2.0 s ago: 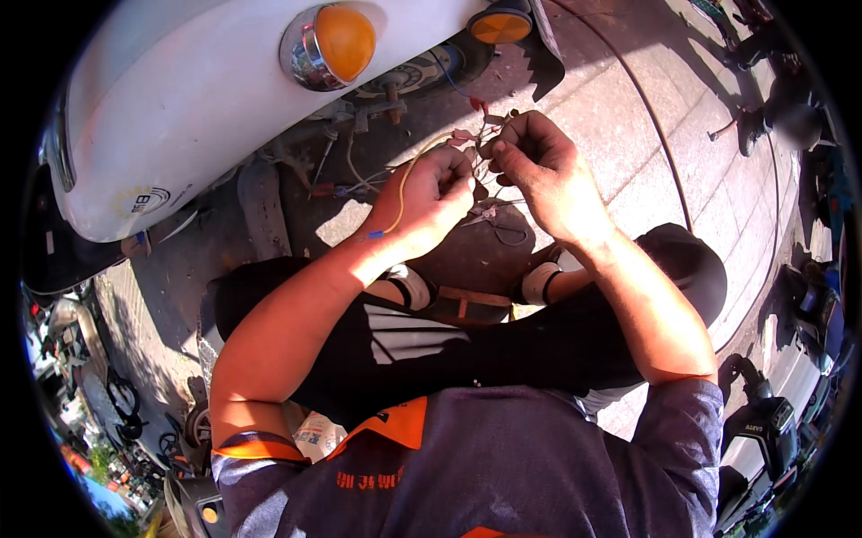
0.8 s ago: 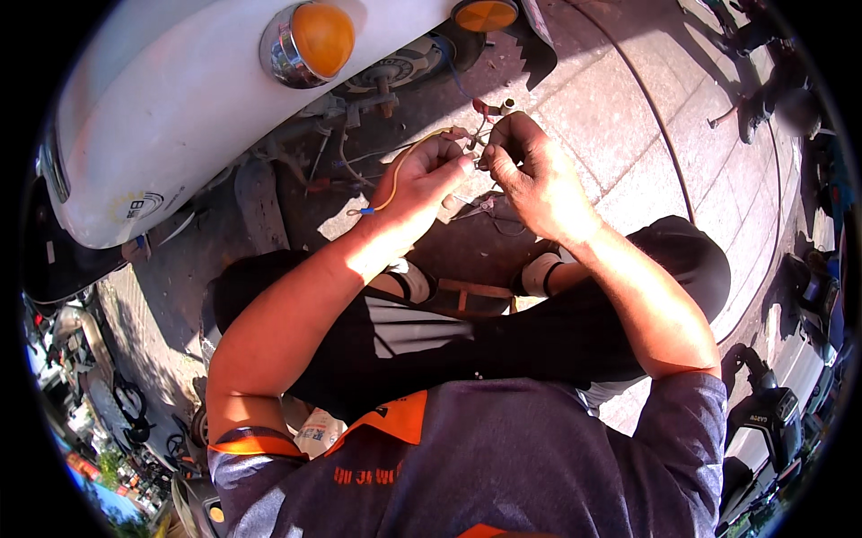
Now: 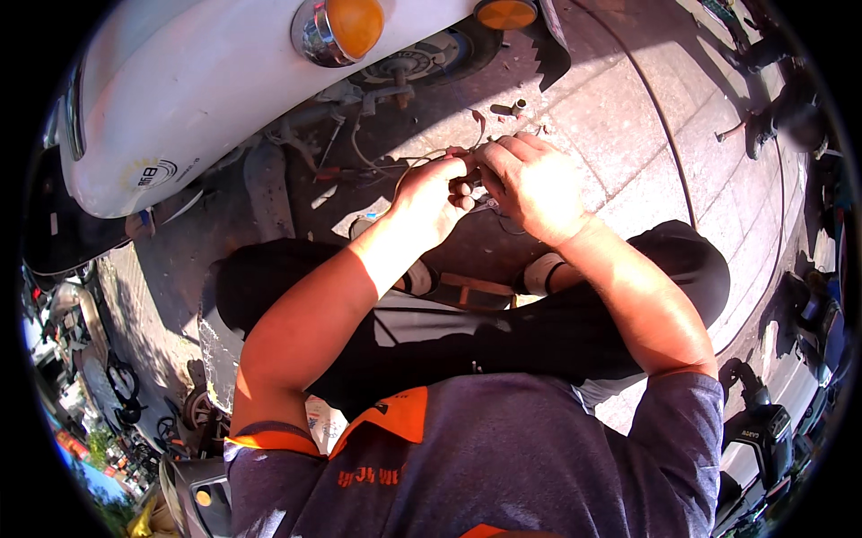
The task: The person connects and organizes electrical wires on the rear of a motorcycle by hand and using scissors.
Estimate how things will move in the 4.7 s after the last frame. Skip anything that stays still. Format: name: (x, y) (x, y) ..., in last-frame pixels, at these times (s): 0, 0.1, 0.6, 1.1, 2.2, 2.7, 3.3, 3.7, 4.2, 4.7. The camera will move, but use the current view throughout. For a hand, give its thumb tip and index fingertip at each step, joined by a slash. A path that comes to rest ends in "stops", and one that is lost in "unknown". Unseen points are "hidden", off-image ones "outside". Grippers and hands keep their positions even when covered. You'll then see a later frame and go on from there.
bundle of colored electrical wires with red sleeves: (466, 157) (467, 160) (460, 163) (460, 161) (476, 149) (484, 151) (480, 145) (476, 141) (477, 147) (486, 147)
left hand: (468, 162)/(470, 161) (469, 161)/(470, 160) (460, 159)/(458, 157) (464, 161)/(459, 161) (478, 155)/(482, 154) (487, 159)/(492, 155) (481, 155)/(490, 155) (478, 153)/(484, 153) (474, 156)/(474, 155) (486, 165)/(490, 158)
right hand: (489, 176)/(486, 160) (490, 182)/(483, 164) (489, 186)/(474, 166) (488, 190)/(477, 171) (498, 167)/(502, 153) (502, 157)/(501, 170) (510, 169)/(501, 149) (503, 166)/(498, 151) (500, 163)/(492, 142) (502, 159)/(504, 162)

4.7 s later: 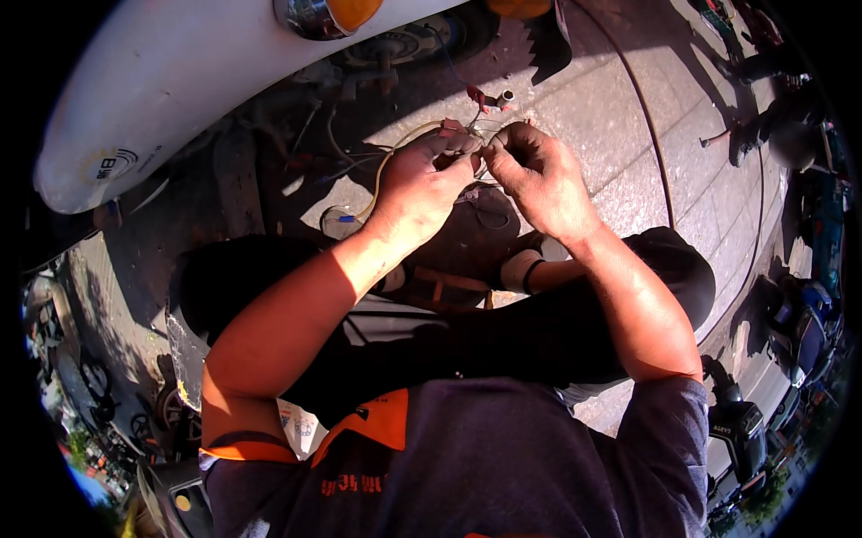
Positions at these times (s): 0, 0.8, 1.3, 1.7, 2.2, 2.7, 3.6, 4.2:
left hand: (474, 158)/(478, 151) (471, 161)/(481, 155) (474, 164)/(480, 155) (469, 160)/(479, 148) (473, 165)/(478, 150) (472, 164)/(477, 154) (464, 169)/(472, 167) (468, 172)/(463, 160)
right hand: (492, 153)/(494, 156) (490, 168)/(494, 151) (491, 157)/(488, 171) (495, 170)/(498, 151) (490, 161)/(494, 166) (486, 166)/(498, 163) (475, 170)/(488, 163) (468, 158)/(462, 174)

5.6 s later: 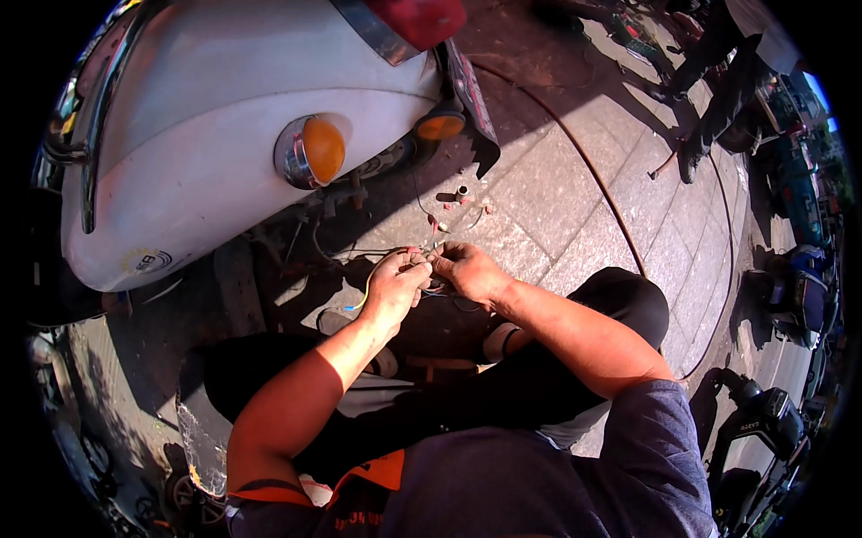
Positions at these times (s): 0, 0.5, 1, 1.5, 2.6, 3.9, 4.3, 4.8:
bundle of colored electrical wires with red sleeves: (427, 257) (422, 256) (417, 249) (418, 249) (417, 255) (398, 246) (388, 244) (382, 257)
left hand: (429, 266)/(427, 270) (424, 272)/(425, 277) (418, 260)/(422, 260) (419, 259)/(423, 257) (424, 261)/(426, 258) (409, 262)/(414, 268) (401, 260)/(405, 264) (395, 271)/(395, 272)
right hand: (428, 259)/(426, 265) (429, 263)/(435, 266) (432, 255)/(424, 254) (427, 254)/(426, 258) (428, 260)/(430, 265) (431, 259)/(435, 251) (425, 271)/(424, 255) (412, 278)/(415, 263)

